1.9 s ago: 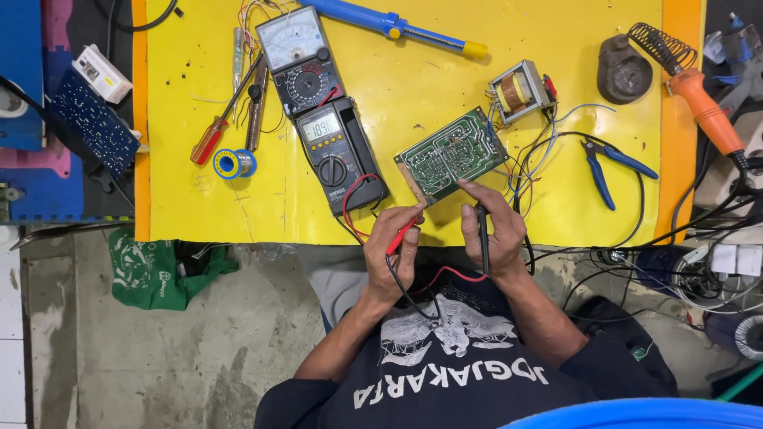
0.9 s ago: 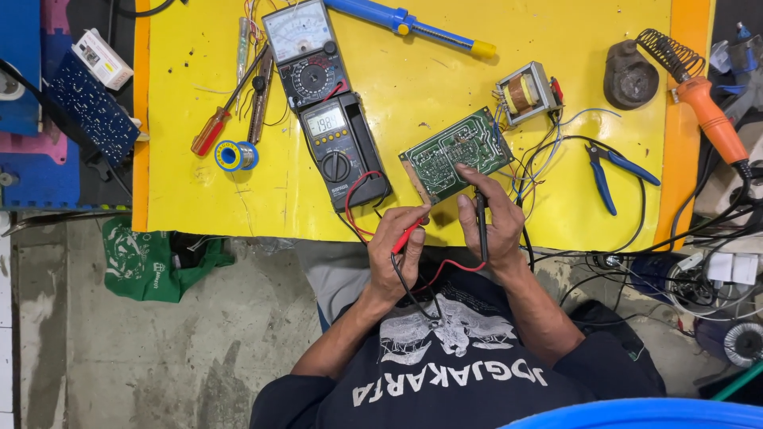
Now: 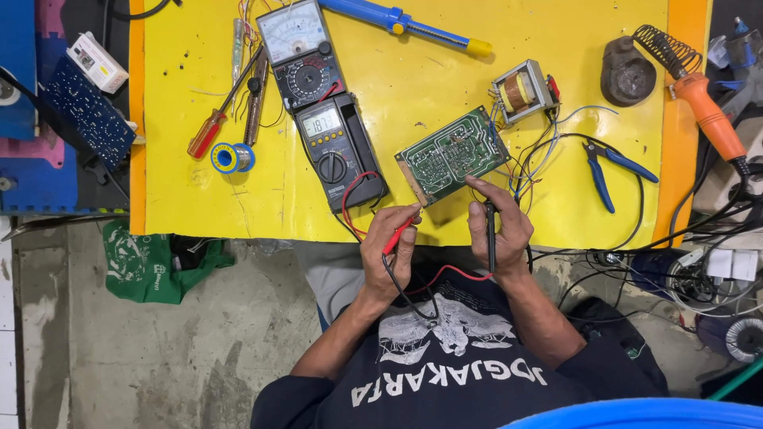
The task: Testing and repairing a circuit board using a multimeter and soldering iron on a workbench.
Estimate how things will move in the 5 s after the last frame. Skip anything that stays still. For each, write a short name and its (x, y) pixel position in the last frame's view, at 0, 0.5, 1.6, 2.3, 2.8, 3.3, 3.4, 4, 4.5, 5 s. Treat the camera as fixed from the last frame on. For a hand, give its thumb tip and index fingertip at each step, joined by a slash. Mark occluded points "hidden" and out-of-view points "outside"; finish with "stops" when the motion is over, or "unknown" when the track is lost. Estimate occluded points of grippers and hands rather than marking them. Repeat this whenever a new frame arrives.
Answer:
red multimeter probe: (398, 235) (397, 236) (394, 232) (384, 229) stops
black multimeter probe: (491, 234) (472, 226) (459, 232) (446, 226) (446, 225) (452, 230) (452, 230) (452, 230) (453, 231) (464, 233)
left hand: (411, 229)/(417, 206) (410, 228)/(417, 205) (406, 227)/(412, 202) (395, 223)/(400, 198) stops
right hand: (473, 201)/(474, 183) (448, 196)/(448, 173) (435, 203)/(434, 181) (417, 201)/(420, 175) (420, 198)/(422, 174) (426, 204)/(428, 181) (426, 204)/(428, 181) (427, 205)/(429, 182) (428, 206)/(430, 182) (441, 203)/(443, 178)

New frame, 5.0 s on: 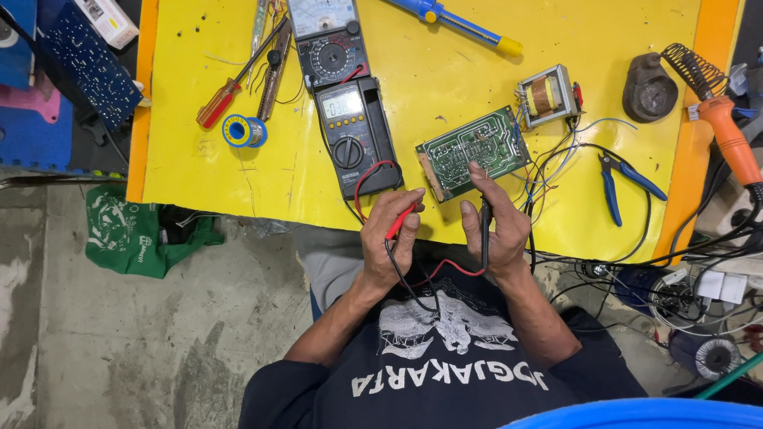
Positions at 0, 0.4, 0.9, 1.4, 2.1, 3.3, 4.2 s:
red multimeter probe: (399, 220) (401, 220) (399, 221) (398, 221) (400, 221) (404, 221) (429, 271)
black multimeter probe: (485, 232) (479, 230) (478, 230) (477, 231) (477, 232) (475, 241) (481, 288)
left hand: (414, 214)/(421, 191) (416, 215)/(422, 192) (415, 215)/(422, 192) (415, 215)/(422, 192) (415, 215)/(422, 192) (418, 217)/(425, 195) (457, 257)/(464, 224)
right hand: (464, 200)/(470, 175) (459, 201)/(464, 178) (456, 202)/(461, 179) (455, 203)/(460, 179) (455, 203)/(459, 179) (450, 211)/(453, 189) (449, 261)/(457, 239)

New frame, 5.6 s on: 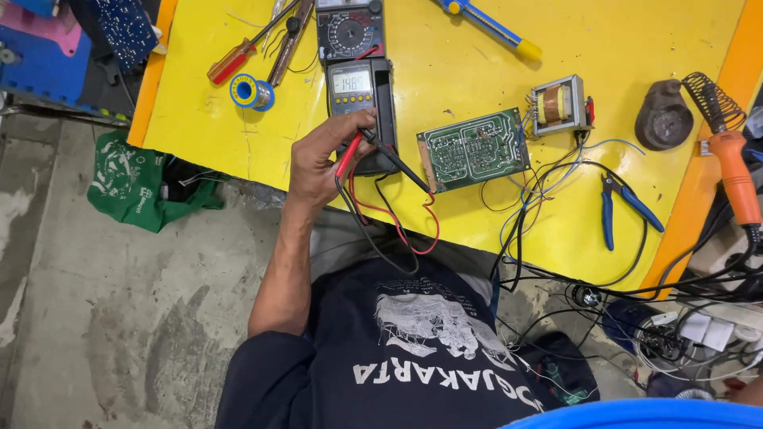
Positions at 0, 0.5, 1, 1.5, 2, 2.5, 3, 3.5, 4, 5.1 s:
red multimeter probe: (348, 156) (308, 95) (420, 57) stops
black multimeter probe: (397, 162) (361, 97) (389, 72) stops
orange-handled soldering iron: (736, 173) (736, 173) (736, 173) (736, 173) (736, 173) (736, 173) (736, 173) (736, 173) (729, 174) (535, 241)
left hand: (370, 143)/(373, 122) (332, 83)/(331, 61) (325, 92)/(329, 29) (410, 186)/(420, 175) (425, 175)/(432, 171) stops

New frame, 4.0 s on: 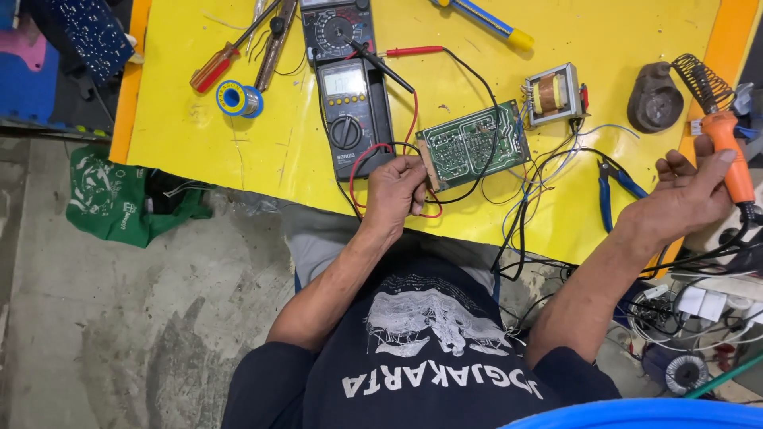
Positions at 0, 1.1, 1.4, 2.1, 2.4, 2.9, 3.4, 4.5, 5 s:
orange-handled soldering iron: (728, 154) (541, 231) (539, 230) (537, 228) (537, 229) (542, 232) (535, 230) (740, 205) (729, 157)
right hand: (724, 161)/(724, 139) (529, 222)/(531, 213) (526, 218)/(530, 209) (524, 216)/(526, 207) (524, 217)/(525, 208) (529, 220)/(530, 211) (523, 219)/(523, 208) (751, 192)/(748, 188) (724, 155)/(695, 150)

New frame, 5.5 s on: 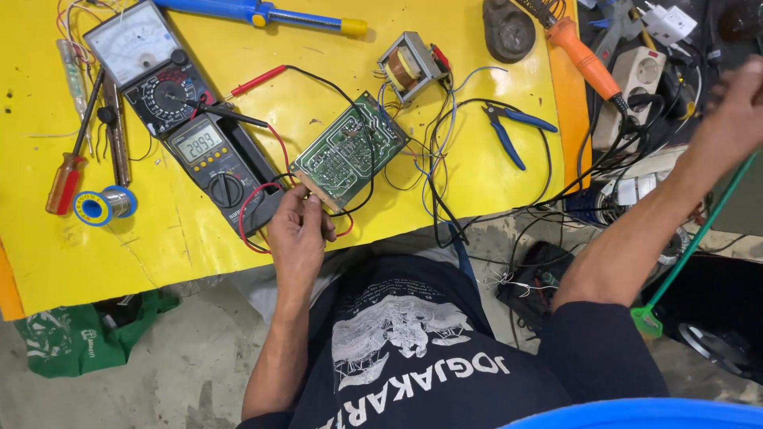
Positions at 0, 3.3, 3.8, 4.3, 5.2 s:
red multimeter probe: (258, 81) (232, 213) (223, 214) (225, 214) (229, 212)
black multimeter probe: (235, 116) (223, 252) stops
left hand: (314, 198)/(322, 186) (231, 208)/(227, 195) (221, 212)/(218, 198) (226, 210)/(217, 201) (230, 211)/(225, 197)

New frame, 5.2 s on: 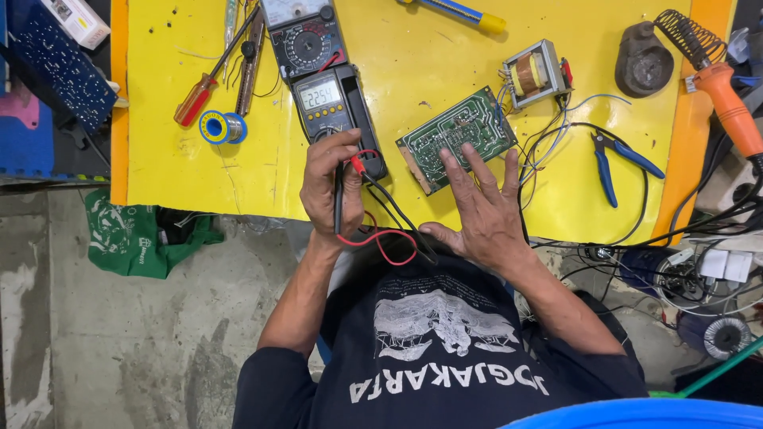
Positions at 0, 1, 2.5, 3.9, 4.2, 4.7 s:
right hand: (413, 225)/(444, 157) (410, 214)/(444, 154) (418, 216)/(451, 158) (462, 199)/(512, 150) stops

